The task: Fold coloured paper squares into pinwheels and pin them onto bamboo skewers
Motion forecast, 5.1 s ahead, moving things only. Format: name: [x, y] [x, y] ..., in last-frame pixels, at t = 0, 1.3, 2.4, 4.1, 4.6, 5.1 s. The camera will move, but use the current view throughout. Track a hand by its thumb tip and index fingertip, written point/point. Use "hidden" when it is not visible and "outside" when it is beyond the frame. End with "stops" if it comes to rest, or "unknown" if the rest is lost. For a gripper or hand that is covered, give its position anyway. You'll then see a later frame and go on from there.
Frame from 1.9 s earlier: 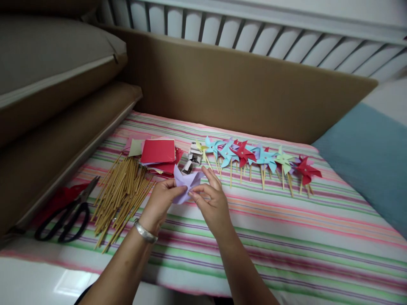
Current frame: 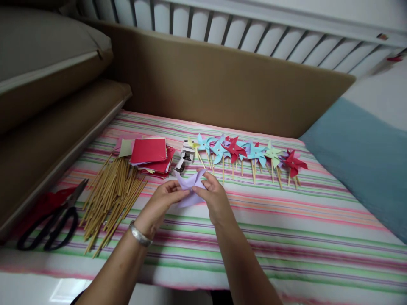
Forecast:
lilac pinwheel paper: [191, 187] [168, 181] [177, 187] [133, 183] [122, 174] [125, 175]
left hand: [190, 188]/[189, 183] [170, 181]/[170, 178] [184, 189]/[184, 186] [135, 181]/[137, 172] [122, 174]/[127, 165] [125, 176]/[126, 170]
right hand: [193, 186]/[197, 172] [181, 195]/[176, 196] [185, 190]/[185, 191] unknown

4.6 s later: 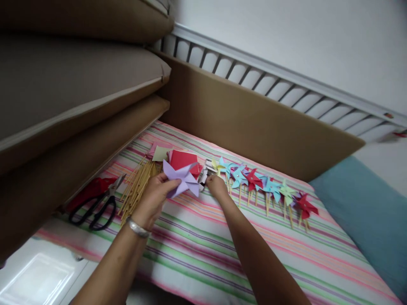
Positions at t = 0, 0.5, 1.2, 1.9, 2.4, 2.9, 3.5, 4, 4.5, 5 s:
lilac pinwheel paper: [182, 179] [186, 180] [193, 186] [199, 188] [199, 188] [197, 191] [214, 198] [217, 201] [217, 202] [217, 205]
left hand: [185, 179]/[185, 173] [188, 182]/[185, 177] [196, 186]/[194, 180] [200, 190]/[197, 184] [202, 189]/[199, 184] [200, 191]/[198, 186] [217, 200]/[214, 195] [223, 205]/[221, 202] stops
right hand: [208, 180]/[207, 183] [204, 216]/[201, 218] [204, 217]/[198, 216] [204, 220]/[199, 221] [205, 221]/[199, 223] [204, 227]/[200, 229] [224, 208]/[222, 210] stops

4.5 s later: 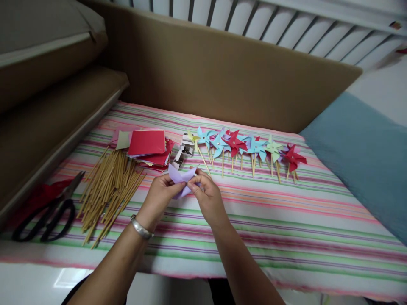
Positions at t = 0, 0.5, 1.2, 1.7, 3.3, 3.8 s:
lilac pinwheel paper: [182, 180] [182, 182] [182, 184] [183, 184] [139, 237] [9, 232]
left hand: [189, 183]/[189, 179] [188, 184]/[188, 179] [189, 186]/[188, 180] [188, 186]/[188, 181] [130, 244]/[143, 229] [1, 227]/[23, 219]
right hand: [190, 183]/[188, 184] [188, 183]/[190, 185] [188, 184]/[189, 186] [187, 184]/[189, 186] [108, 182]/[107, 179] [80, 176]/[76, 183]

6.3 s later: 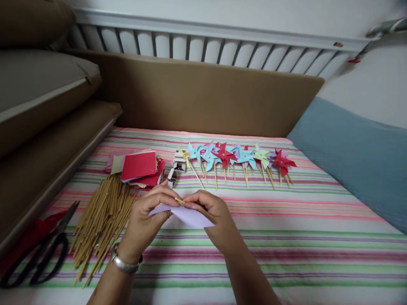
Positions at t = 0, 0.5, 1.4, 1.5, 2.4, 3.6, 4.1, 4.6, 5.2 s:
left hand: [179, 207]/[181, 207] [178, 207]/[180, 207] [179, 207]/[180, 207] [178, 208]/[180, 208] [176, 207]/[178, 208] [174, 205]/[173, 208] stops
right hand: [186, 201]/[180, 203] [185, 202]/[180, 205] [188, 204]/[180, 205] [188, 204]/[180, 205] [187, 204]/[178, 203] [189, 210]/[175, 203] stops

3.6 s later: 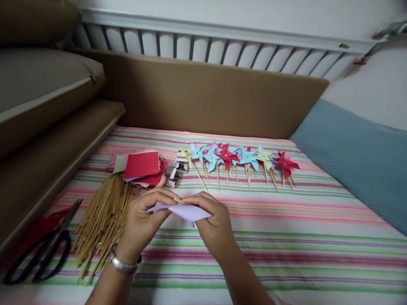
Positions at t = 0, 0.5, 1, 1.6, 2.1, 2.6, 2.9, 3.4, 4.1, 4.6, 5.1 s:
lilac pinwheel paper: [184, 212] [184, 212] [184, 211] [184, 211] [184, 211] [182, 209] [176, 203] [156, 189] [217, 155] stops
bamboo skewer: [180, 201] [180, 200] [180, 200] [180, 201] [179, 202] [178, 201] [181, 201] [185, 201] [220, 176] stops
left hand: [178, 205]/[178, 208] [177, 204]/[176, 206] [177, 204]/[176, 206] [180, 206]/[177, 208] [178, 206]/[177, 209] [177, 206]/[175, 208] [171, 201]/[169, 202] [159, 188]/[153, 176] [155, 186]/[149, 175] [146, 185]/[141, 174] [122, 187]/[122, 174]
right hand: [193, 210]/[179, 203] [192, 209]/[179, 202] [192, 209]/[178, 200] [191, 208]/[179, 202] [190, 208]/[178, 203] [189, 208]/[177, 201] [192, 205]/[179, 201] [195, 205]/[190, 206] [222, 182]/[220, 185] [211, 186]/[210, 184] [207, 188]/[206, 194]

